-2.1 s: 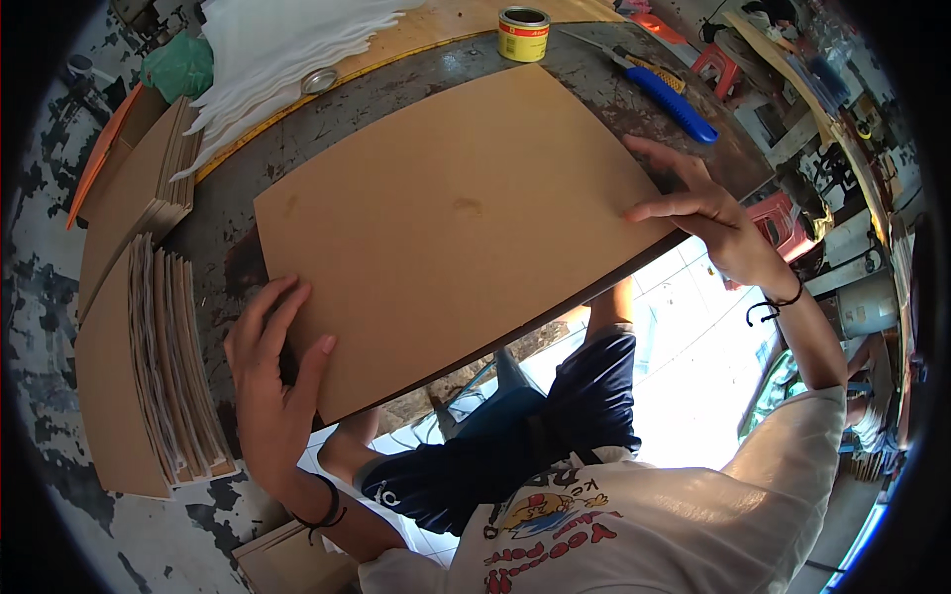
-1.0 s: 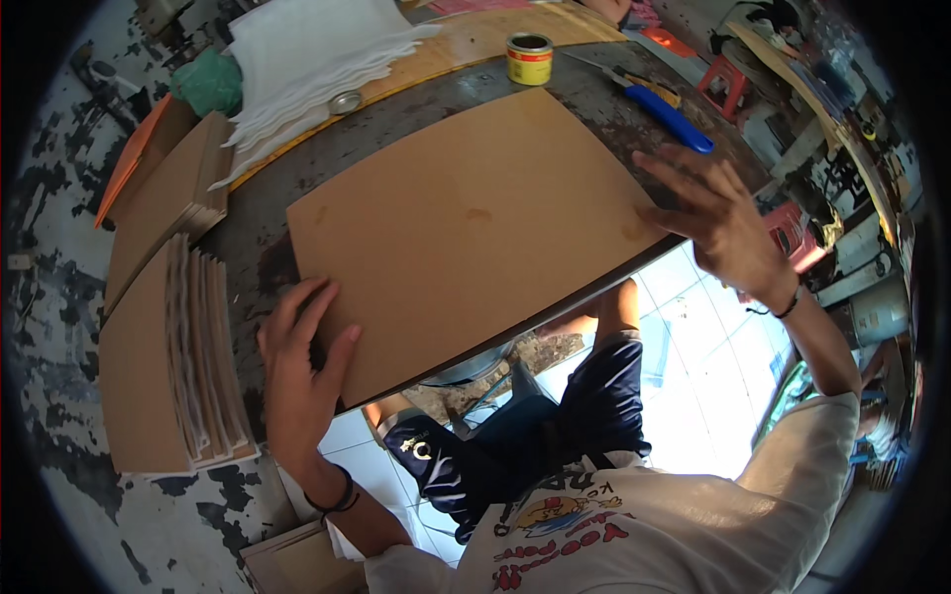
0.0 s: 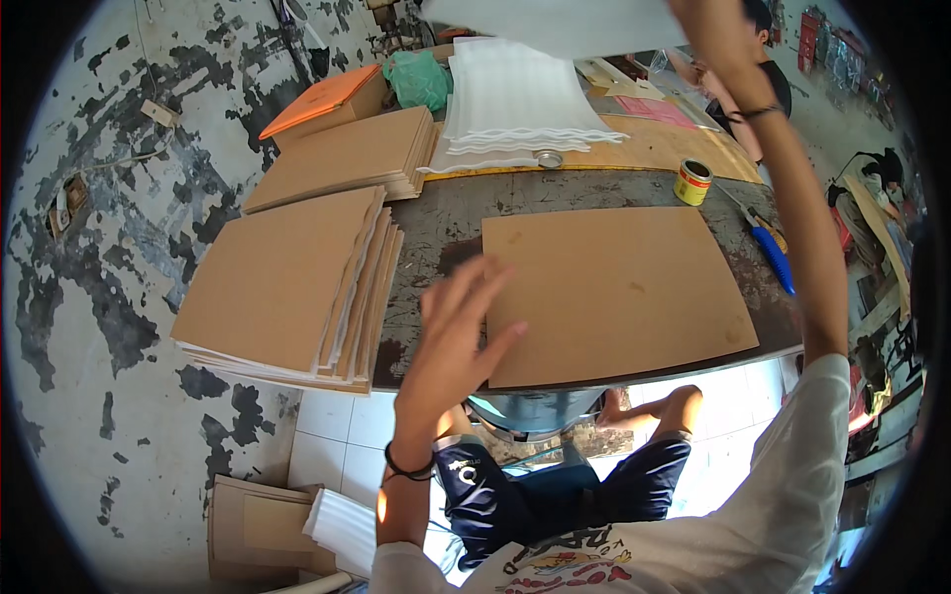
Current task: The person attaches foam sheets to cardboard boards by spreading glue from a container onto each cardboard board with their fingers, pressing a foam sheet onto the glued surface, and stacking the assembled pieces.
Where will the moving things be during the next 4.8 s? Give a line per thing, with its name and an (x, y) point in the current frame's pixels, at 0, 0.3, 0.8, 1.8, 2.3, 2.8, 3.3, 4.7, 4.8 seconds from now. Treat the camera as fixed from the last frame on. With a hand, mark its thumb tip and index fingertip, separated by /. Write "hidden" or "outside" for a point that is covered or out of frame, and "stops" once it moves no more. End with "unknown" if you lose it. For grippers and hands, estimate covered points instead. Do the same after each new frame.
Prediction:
white foam sheet: (557, 18) (634, 112) (609, 283) (607, 300) (607, 299) (609, 296) stops
left hand: (515, 326)/(503, 276) (407, 110)/(354, 92) (528, 256)/(489, 197) (533, 250)/(499, 217) (531, 252)/(497, 215) (535, 257)/(500, 212) unknown
right hand: outside (781, 58)/(794, 25) (735, 248)/(752, 202) (716, 274)/(726, 216) (705, 260)/(714, 200) (644, 335)/(652, 246) (673, 260)/(682, 200) (723, 374)/(762, 296) (725, 373)/(765, 293)

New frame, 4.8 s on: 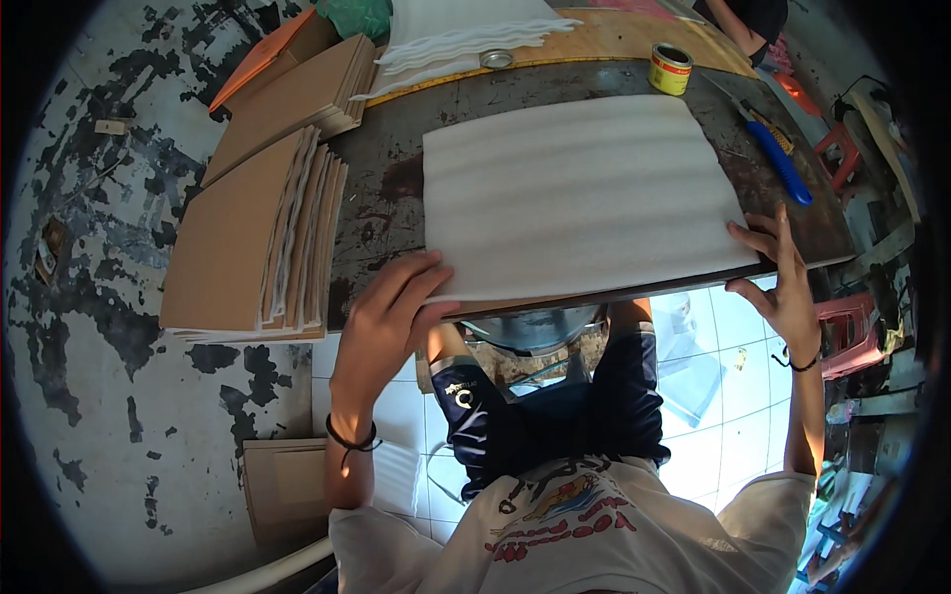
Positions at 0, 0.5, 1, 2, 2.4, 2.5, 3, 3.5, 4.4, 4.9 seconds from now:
brown cardboard board: hidden hidden hidden (106, 274) (197, 272) (200, 271) (214, 260) (213, 260) (200, 238) (200, 238)
white foam sheet: (582, 196) (585, 199) (594, 225) (361, 167) hidden hidden hidden hidden hidden hidden
left hand: (462, 320)/(446, 272) (468, 320)/(449, 269) (436, 320)/(431, 291) (94, 186)/(95, 181) (185, 208)/(183, 209) (188, 210)/(185, 215) (178, 253)/(186, 265) (167, 269)/(179, 280) (179, 192)/(174, 185) (352, 106)/(330, 94)
right hand: (727, 292)/(770, 201) (724, 285)/(771, 186) (764, 299)/(763, 281) (247, 29)/outside (287, 137)/(289, 60) (291, 147)/(279, 73) (288, 310)/(207, 266) (269, 358)/(195, 291) (317, 309)/(232, 264) (528, 201)/(543, 182)

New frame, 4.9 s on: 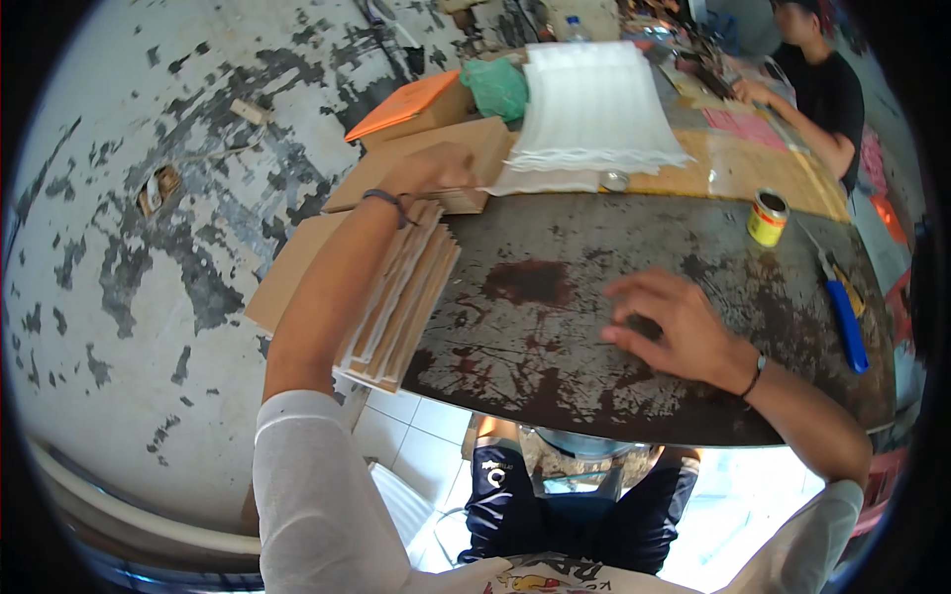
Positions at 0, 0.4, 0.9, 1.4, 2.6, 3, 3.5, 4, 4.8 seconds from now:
brown cardboard board: (416, 156) (419, 159) (426, 159) (317, 71) (652, 384) stops
left hand: (480, 187)/(462, 167) (468, 172)/(455, 167) (425, 133)/(422, 124) (242, 79)/(241, 50) (528, 409)/(527, 390) (553, 371)/(550, 351) (551, 378)/(550, 355) (550, 381)/(550, 352) (555, 373)/(549, 338)
right hand: (606, 335)/(624, 319) (626, 273)/(608, 309) (644, 245)/(603, 305) (618, 307)/(623, 291) (601, 336)/(582, 280) (585, 296)/(559, 215) (597, 298)/(569, 220) (591, 303)/(582, 204) (592, 357)/(548, 290)

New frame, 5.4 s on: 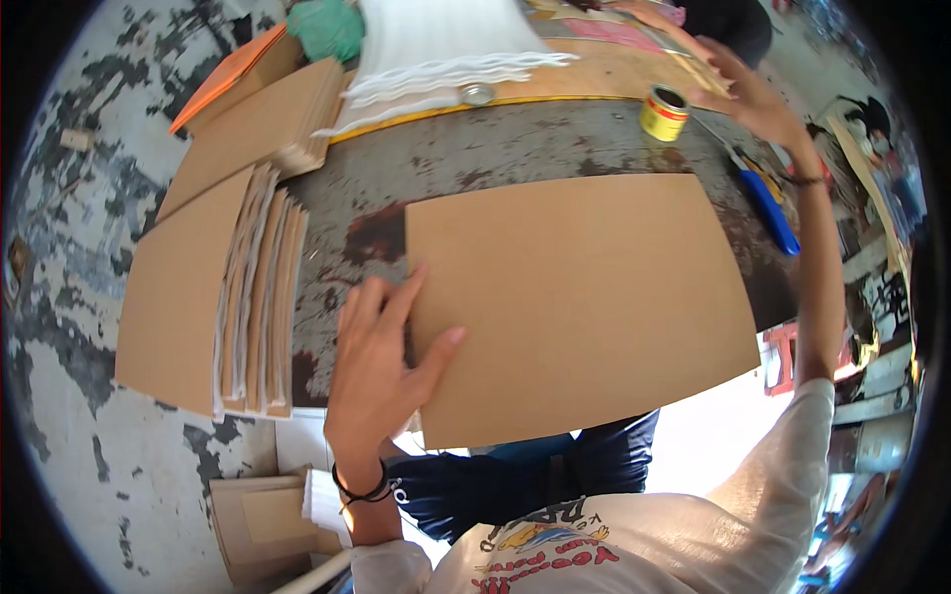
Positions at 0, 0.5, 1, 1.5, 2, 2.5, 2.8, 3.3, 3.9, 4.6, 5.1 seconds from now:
yellow glue can: (664, 114) (643, 98) (604, 185) (557, 202) (570, 201) (560, 209) (561, 212) (566, 223) (573, 239) (577, 245) (568, 221)
left hand: (459, 338)/(418, 273) (443, 305)/(419, 224) (602, 250)/(585, 146) (562, 270)/(590, 173) (578, 258)/(579, 156) (574, 271)/(576, 152) (577, 271)/(579, 155) (589, 292)/(585, 173) (585, 297)/(597, 195) (571, 304)/(595, 196) (568, 278)/(582, 188)
right hand: (693, 95)/(696, 37) (641, 129)/(654, 46) (598, 243)/(638, 78) (596, 287)/(601, 184) (585, 310)/(570, 197) (602, 289)/(607, 233) (612, 286)/(611, 240) (572, 261)/(569, 224) (609, 267)/(590, 238) (642, 216)/(616, 238) (658, 159)/(625, 193)

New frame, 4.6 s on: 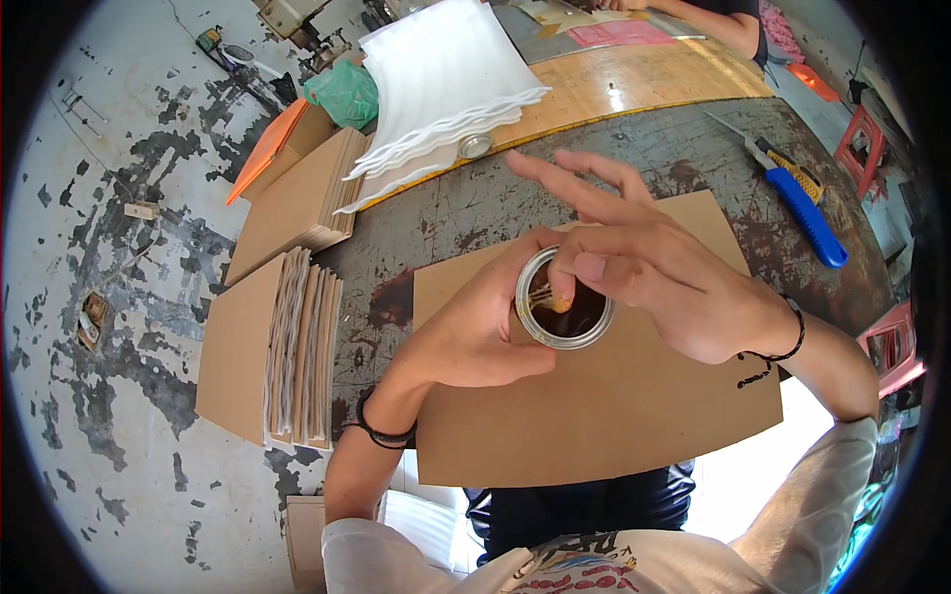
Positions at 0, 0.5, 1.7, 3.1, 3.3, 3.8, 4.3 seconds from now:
yellow glue can: (565, 298) (556, 273) (566, 194) (597, 159) stops
left hand: (551, 362)/(579, 245) (552, 335)/(569, 235) (598, 244)/(572, 168) (596, 194)/(604, 147) stops
right hand: (585, 284)/(581, 299) (604, 210)/(591, 247) (673, 77)/(600, 117) (628, 390)/(578, 320) (620, 389)/(584, 319) (612, 376)/(627, 328) (597, 330)/(623, 314)

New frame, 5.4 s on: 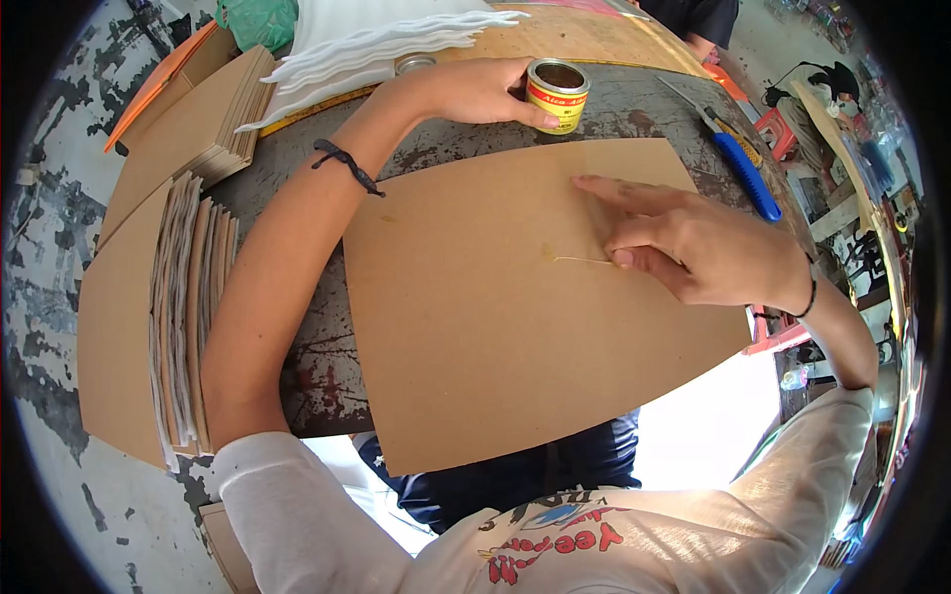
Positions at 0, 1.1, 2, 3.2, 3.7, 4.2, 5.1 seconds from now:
right hand: (641, 266)/(639, 259) (613, 256)/(601, 243) (605, 228)/(582, 202) (649, 260)/(643, 258) (652, 254)/(649, 230) (659, 243)/(673, 228) (648, 247)/(646, 222)

